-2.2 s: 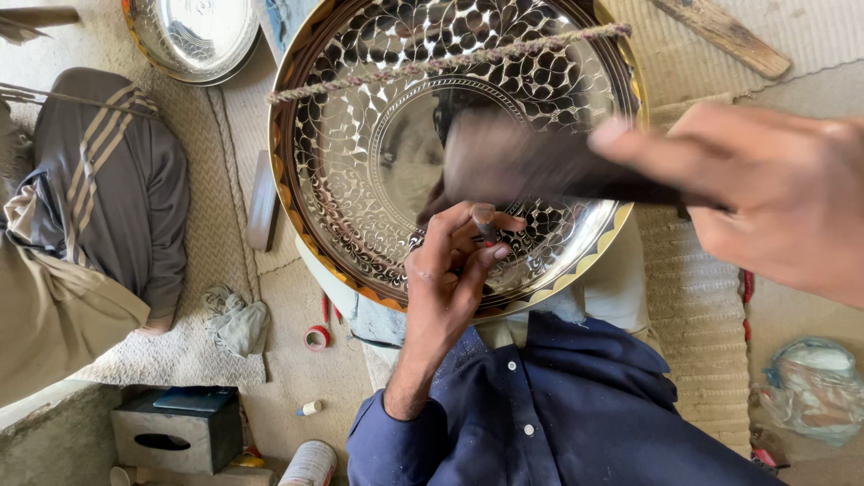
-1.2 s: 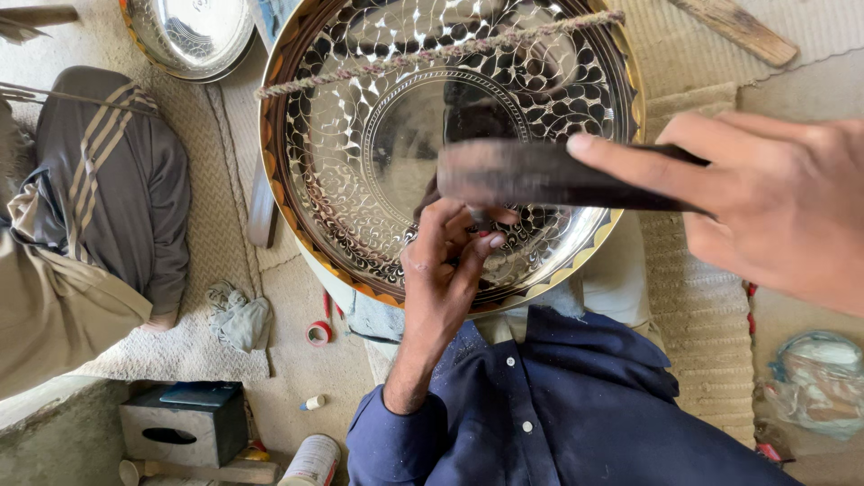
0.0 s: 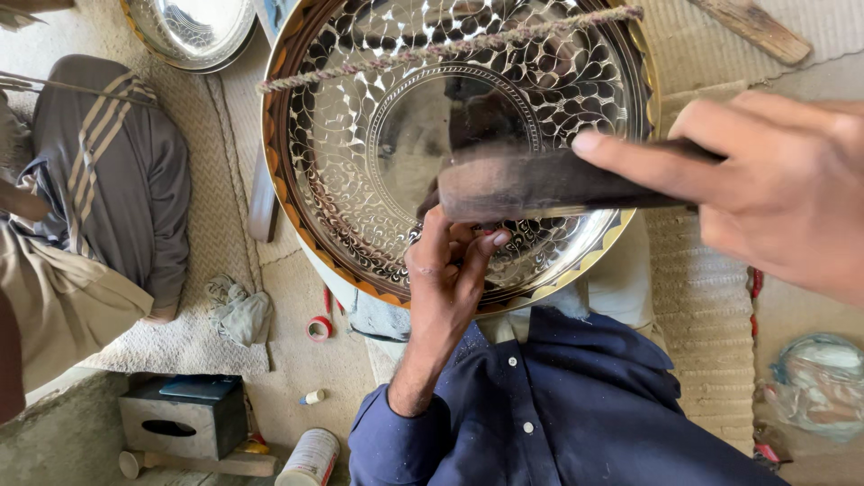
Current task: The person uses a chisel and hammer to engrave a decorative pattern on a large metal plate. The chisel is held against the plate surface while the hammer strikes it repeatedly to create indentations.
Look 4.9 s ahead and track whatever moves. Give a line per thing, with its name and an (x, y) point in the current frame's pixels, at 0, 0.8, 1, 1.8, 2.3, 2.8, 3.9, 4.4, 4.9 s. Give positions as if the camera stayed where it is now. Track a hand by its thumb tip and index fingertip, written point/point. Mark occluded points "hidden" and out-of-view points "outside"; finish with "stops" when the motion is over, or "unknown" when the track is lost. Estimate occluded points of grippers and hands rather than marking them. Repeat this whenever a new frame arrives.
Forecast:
dark wooden mallet: (570, 180) (575, 164) (578, 174) (704, 136) (738, 174) (610, 157) (588, 162) (583, 159) (590, 154)
small metal chisel with red band: (483, 229) (489, 223) (487, 226) (444, 225) (478, 229) stops
left hand: (497, 232)/(483, 193) (500, 232)/(484, 190) (498, 233)/(487, 194) (472, 237)/(437, 197) (498, 250)/(470, 202) (495, 249)/(469, 198) stops
right hand: (702, 173)/(616, 109) (711, 170)/(607, 134) (714, 178)/(618, 112) (645, 208)/(699, 121) (661, 256)/(716, 217) (696, 203)/(669, 105) (705, 191)/(603, 123) (706, 196)/(609, 126) (717, 191)/(609, 132)

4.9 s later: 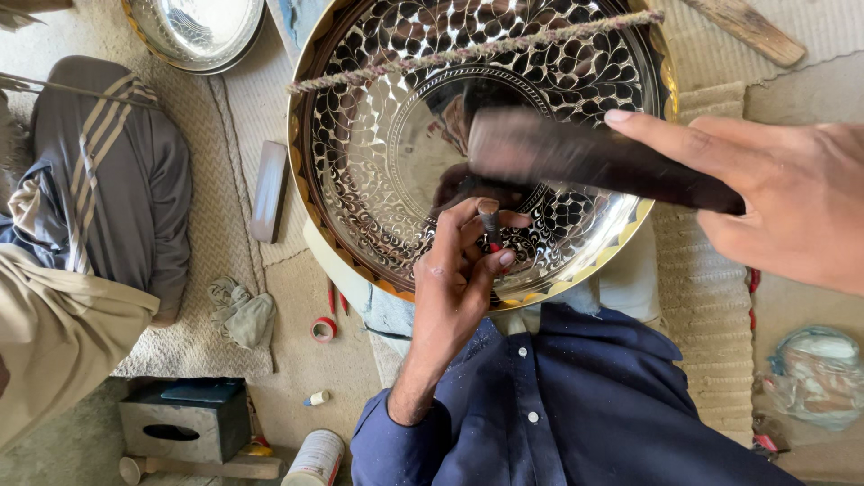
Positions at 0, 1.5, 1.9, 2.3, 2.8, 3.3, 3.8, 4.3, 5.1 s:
dark wooden mallet: (601, 159) (596, 133) (578, 185) (588, 139) (580, 175) (585, 149) (584, 178) (571, 161) (754, 89)
right hand: (726, 196)/(621, 139) (681, 186)/(616, 115) (682, 186)/(612, 132) (684, 186)/(614, 120) (674, 182)/(606, 123) (689, 186)/(606, 124) (691, 178)/(614, 129) (693, 179)/(597, 131) (691, 179)/(734, 44)

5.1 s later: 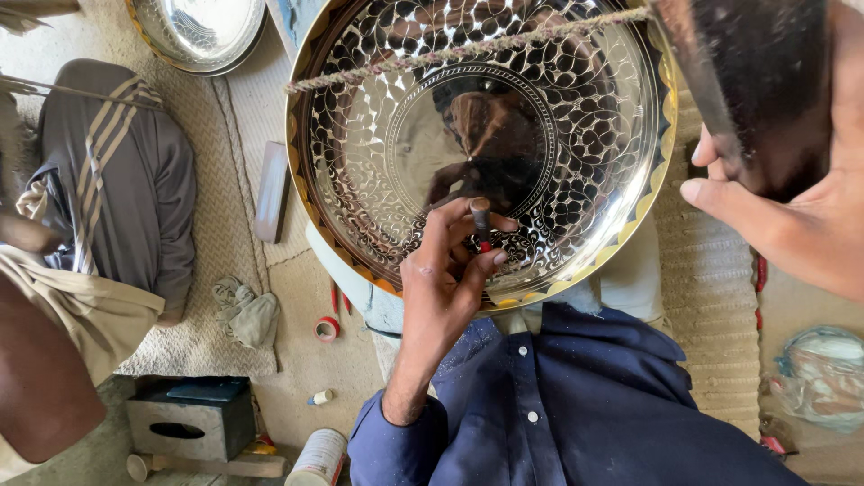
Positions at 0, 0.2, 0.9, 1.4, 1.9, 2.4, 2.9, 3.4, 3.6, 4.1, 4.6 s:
dark wooden mallet: (759, 88) (593, 179) (615, 140) (603, 180) (620, 137) (613, 175) (597, 183) (765, 247) (750, 220) (766, 250) (767, 182)
small metal chisel with red band: (483, 231) (482, 230) (484, 227) (487, 230) (489, 231) (486, 231) (487, 235) (465, 205) (490, 203) (520, 204) (527, 235)
large engraved metal plate with gold rim: (479, 134) (479, 134) (479, 134) (479, 134) (479, 134) (479, 134) (479, 134) (489, 153) (474, 174) (455, 180) (450, 180)
left hand: (498, 252)/(477, 202) (497, 251)/(475, 199) (495, 252)/(478, 200) (496, 254)/(480, 202) (498, 254)/(485, 204) (495, 252)/(484, 204) (497, 251)/(480, 204) (482, 230)/(461, 178) (500, 229)/(495, 179) (525, 234)/(527, 176) (529, 253)/(537, 202)
right hand: (695, 179)/(739, 42) (703, 202)/(632, 129) (700, 203)/(624, 127) (708, 211)/(629, 130) (704, 198)/(631, 124) (716, 198)/(642, 130) (712, 194)/(615, 132) (651, 256)/(738, 205) (641, 279)/(692, 238) (664, 297)/(724, 247) (681, 268)/(746, 228)

